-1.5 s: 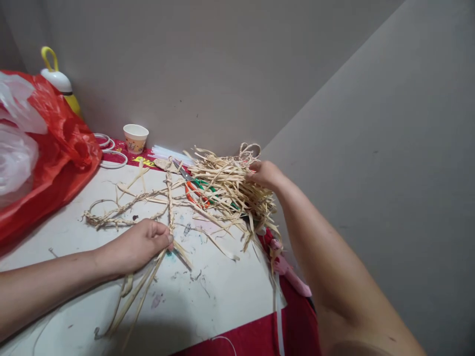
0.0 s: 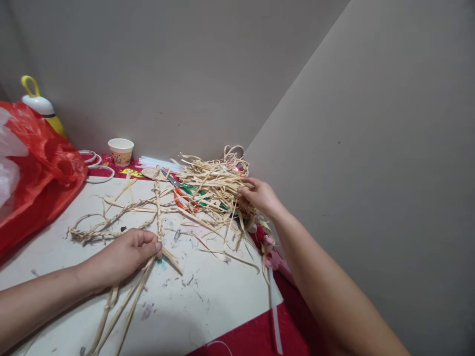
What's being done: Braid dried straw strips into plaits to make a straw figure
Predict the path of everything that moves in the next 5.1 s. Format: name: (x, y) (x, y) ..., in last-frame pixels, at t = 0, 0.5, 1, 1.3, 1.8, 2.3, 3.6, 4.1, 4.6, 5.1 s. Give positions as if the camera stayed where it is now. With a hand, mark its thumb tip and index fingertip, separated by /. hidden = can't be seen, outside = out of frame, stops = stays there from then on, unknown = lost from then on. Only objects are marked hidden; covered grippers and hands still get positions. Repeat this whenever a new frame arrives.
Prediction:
small bunch of dried straw strips: (236, 181) (258, 167) (281, 227) (264, 240) (215, 251) (211, 241) (240, 235) (265, 229) (239, 232) (228, 251)
right hand: (238, 188)/(238, 185) (275, 165)/(274, 172) (256, 199)/(257, 197) (241, 220)/(242, 219) (212, 252)/(209, 257) (210, 245)/(204, 236) (222, 216)/(226, 217) (254, 206)/(257, 208) (229, 212)/(233, 215) (213, 228)/(213, 220)

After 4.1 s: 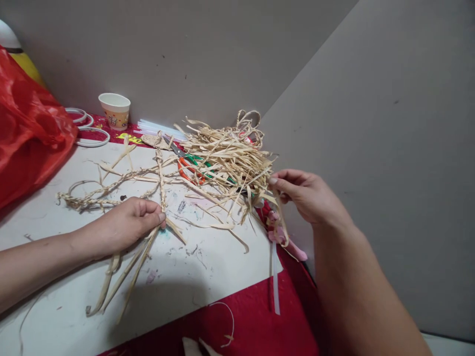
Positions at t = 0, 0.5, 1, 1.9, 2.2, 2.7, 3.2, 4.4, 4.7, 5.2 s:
small bunch of dried straw strips: (278, 203) (248, 205) (237, 223) (207, 251) (247, 224) (208, 271) hidden hidden hidden hidden
right hand: (269, 178)/(272, 180) (239, 183)/(243, 187) (221, 199)/(221, 191) (182, 238)/(195, 242) (226, 203)/(237, 212) (174, 222)/(176, 237) (173, 226)/(181, 239) (170, 228)/(179, 237) (169, 229)/(171, 214) (172, 225)/(167, 232)

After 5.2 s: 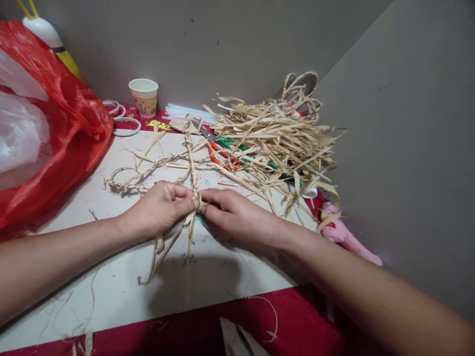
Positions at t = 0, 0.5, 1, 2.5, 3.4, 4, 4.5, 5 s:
left hand: (200, 205)/(193, 215) (202, 205)/(194, 218) (203, 205)/(195, 218) (207, 221)/(207, 220) (204, 211)/(203, 220) (200, 208)/(199, 223) (199, 206)/(191, 219) (200, 207)/(185, 216)
right hand: (205, 211)/(201, 218) (200, 210)/(211, 222) (201, 206)/(217, 218) (195, 211)/(210, 237) (199, 203)/(206, 217) (200, 210)/(201, 225) (204, 208)/(206, 224) (202, 207)/(217, 220)

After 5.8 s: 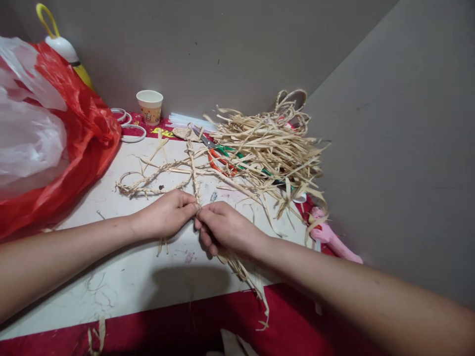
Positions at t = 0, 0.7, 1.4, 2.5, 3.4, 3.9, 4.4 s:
left hand: (198, 211)/(197, 227) (198, 207)/(192, 223) (202, 206)/(195, 220) (198, 207)/(192, 220) (200, 205)/(193, 219) (207, 203)/(191, 216) (204, 205)/(190, 215)
right hand: (198, 217)/(197, 227) (192, 217)/(191, 236) (194, 213)/(197, 217) unknown

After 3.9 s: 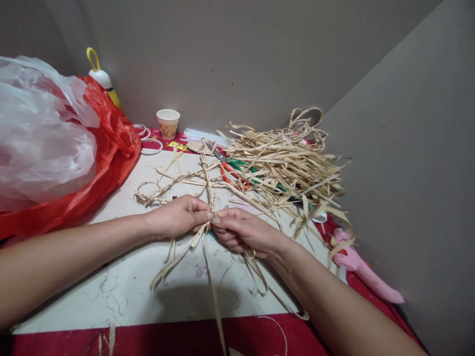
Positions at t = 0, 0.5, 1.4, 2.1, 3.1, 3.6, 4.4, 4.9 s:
left hand: (221, 216)/(205, 228) (218, 217)/(204, 226) (225, 231)/(224, 232) (220, 234)/(216, 240) (210, 222)/(210, 234) (216, 224)/(209, 234) (214, 226)/(207, 240) (215, 226)/(202, 240)
right hand: (211, 218)/(229, 228) (206, 224)/(219, 238) (211, 223)/(224, 241) (211, 224)/(221, 233) (211, 225)/(215, 236) (213, 227)/(211, 241) (207, 228)/(205, 242) (211, 235)/(212, 252)

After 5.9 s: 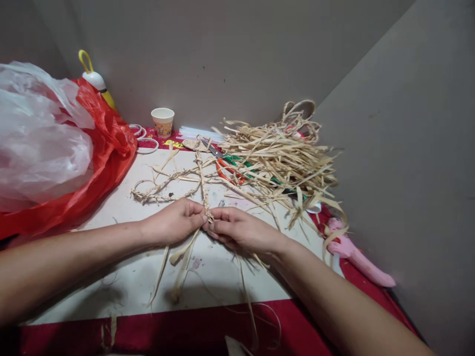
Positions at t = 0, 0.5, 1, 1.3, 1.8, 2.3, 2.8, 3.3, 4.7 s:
left hand: (213, 220)/(209, 234) (203, 223)/(198, 235) (202, 230)/(193, 238) (189, 246)/(195, 242) (197, 191)/(189, 203) (203, 216)/(204, 228) (209, 218)/(202, 229) (206, 221)/(202, 236) (213, 222)/(205, 233)
right hand: (206, 229)/(210, 232) (205, 221)/(220, 229) (205, 220)/(217, 231) (201, 217)/(213, 231) (205, 214)/(210, 225) (202, 215)/(209, 229) (205, 221)/(207, 235) (206, 223)/(205, 236) (202, 215)/(208, 225)

